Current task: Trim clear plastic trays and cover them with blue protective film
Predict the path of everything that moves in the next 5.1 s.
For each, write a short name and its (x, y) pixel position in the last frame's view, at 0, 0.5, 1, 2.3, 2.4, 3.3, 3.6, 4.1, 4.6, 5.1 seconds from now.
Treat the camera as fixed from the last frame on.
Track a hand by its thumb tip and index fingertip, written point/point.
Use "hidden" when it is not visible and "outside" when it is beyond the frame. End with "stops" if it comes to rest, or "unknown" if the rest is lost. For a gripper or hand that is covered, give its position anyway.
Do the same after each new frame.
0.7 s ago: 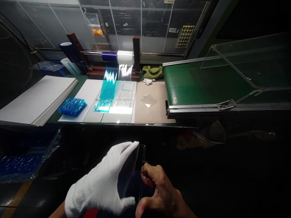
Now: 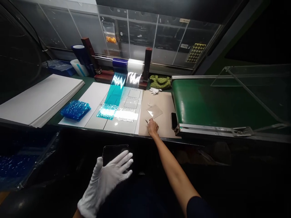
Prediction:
clear plastic tray: (115, 159) (115, 136) (113, 124) (108, 121) (107, 120) (132, 145) (133, 163) (148, 181) (149, 188) (126, 186)
small clear plastic offcut: (155, 111) (155, 111) (155, 111) (153, 107) (153, 105) (145, 143) (146, 156) (157, 167) (160, 174) hidden
left hand: (98, 155)/(127, 151) (99, 132)/(127, 134) (105, 119)/(124, 121) (106, 116)/(116, 116) (104, 115)/(116, 115) (132, 153)/(139, 130) (138, 172)/(139, 149) (153, 189)/(152, 162) (150, 203)/(158, 171) (131, 178)/(125, 154)
right hand: (149, 124)/(149, 121) (118, 145)/(121, 121) (121, 119)/(124, 101) (147, 100)/(149, 102) (147, 99)/(147, 102) (147, 133)/(141, 138) (145, 155)/(143, 160) (161, 163)/(156, 172) (164, 171)/(162, 181) (208, 166)/(205, 162)

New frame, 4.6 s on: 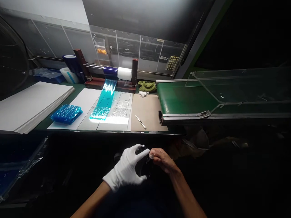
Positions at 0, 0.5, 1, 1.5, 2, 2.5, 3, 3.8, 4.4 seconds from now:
clear plastic tray: (142, 163) (121, 164) (112, 164) (91, 156) (122, 165) (136, 178) (139, 178) (126, 156) (116, 134)
utility knife: (141, 122) (141, 122) (141, 122) (139, 117) (135, 158) (145, 171) (146, 176) (147, 133) (150, 120)
left hand: (143, 176)/(148, 149) (126, 156)/(120, 142) (107, 155)/(113, 146) (90, 148)/(95, 141) (125, 177)/(123, 138) (140, 197)/(142, 147) (150, 201)/(147, 148) (128, 168)/(119, 136) (117, 128)/(100, 114)
right hand: (152, 148)/(152, 156) (189, 147)/(187, 146) (151, 134)/(151, 136) (135, 114)/(137, 114) (126, 176)/(131, 164) outside/(141, 176) (138, 212)/(144, 184) (148, 136)/(144, 130) (118, 140)/(122, 118)

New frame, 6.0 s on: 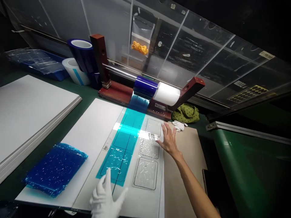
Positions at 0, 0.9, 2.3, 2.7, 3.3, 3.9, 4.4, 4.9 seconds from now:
utility knife: (194, 191) (194, 191) (188, 182) (157, 163) (168, 163) (169, 191) (166, 195) (171, 203)
clear plastic tray: (146, 173) (146, 173) (146, 173) (146, 173) (146, 173) (146, 173) (148, 174) (123, 163)
tray covered in blue film: (114, 167) (114, 165) (103, 195) (101, 198) stops
blue protective film strip: (130, 126) (129, 129) (125, 142) (127, 132) stops
left hand: (120, 182)/(107, 168) (113, 162)/(108, 155) (118, 192)/(118, 178) (133, 176)/(136, 160) (131, 177)/(135, 161) (139, 197)/(136, 188) (141, 184)/(140, 182) (127, 174)/(122, 172)
right hand: (158, 138)/(162, 125) (142, 193)/(141, 185) (187, 181)/(182, 179) (151, 161)/(148, 161) (160, 161)/(159, 166) (169, 190)/(167, 191) (164, 197)/(162, 196) (171, 205)/(169, 203)

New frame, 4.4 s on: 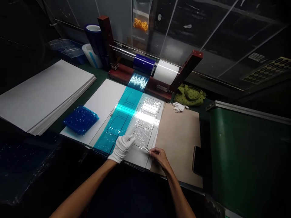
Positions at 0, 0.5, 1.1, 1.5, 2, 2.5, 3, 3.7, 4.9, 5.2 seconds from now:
utility knife: (152, 152) (147, 157) (132, 156) (137, 149) (151, 108) (151, 102) (172, 114) (160, 124) (155, 121) (154, 119)
clear plastic tray: (141, 137) (119, 120) (117, 121) (117, 125) stops
clear plastic tray: (147, 120) (147, 120) (147, 120) (147, 120) (147, 120) (147, 120) (147, 120) (146, 122) (132, 102) (132, 105)
left hand: (133, 140)/(133, 140) (118, 123)/(117, 123) (118, 119)/(117, 117) (119, 115)/(120, 109) (140, 120)/(139, 116) unknown
right hand: (149, 151)/(149, 153) (152, 155)/(153, 156) (143, 158)/(145, 160) (147, 153)/(149, 154) (152, 113)/(151, 114) (147, 107)/(146, 111) (167, 120)/(165, 122) (155, 131)/(155, 134) stops

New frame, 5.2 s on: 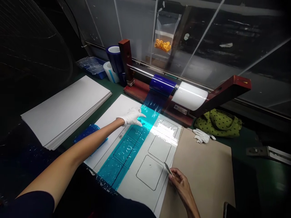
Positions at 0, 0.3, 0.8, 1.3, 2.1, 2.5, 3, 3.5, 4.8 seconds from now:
utility knife: (170, 171) (156, 172) (124, 167) (124, 166) (140, 191) (137, 190) (139, 180) (137, 148) (144, 170)
tray covered in blue film: (111, 174) (111, 174) (111, 174) (105, 177) (101, 182) (80, 153) (88, 140) stops
right hand: (169, 174)/(169, 172) (154, 175)/(153, 166) (121, 164)/(117, 157) (121, 164)/(118, 158) (141, 196)/(137, 185) (138, 194)/(135, 181) (140, 184)/(138, 173) (135, 146)/(131, 141) (148, 172)/(145, 168)

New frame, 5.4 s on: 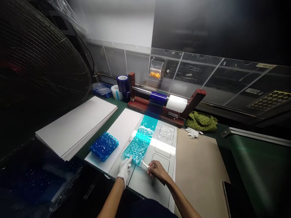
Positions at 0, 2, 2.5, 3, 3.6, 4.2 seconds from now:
clear plastic tray: (167, 132) hidden hidden hidden (166, 143) (149, 189)
utility knife: (147, 166) (185, 160) (185, 155) (189, 159) (195, 167) (195, 167)
clear plastic tray: (135, 151) (104, 143) stops
clear protective film strip: (170, 122) hidden hidden hidden (170, 127) (163, 149)
right hand: (149, 169)/(150, 167) (187, 160)/(185, 162) (188, 155)/(186, 157) (192, 159)/(189, 161) (181, 149)/(177, 151) (157, 212)/outside

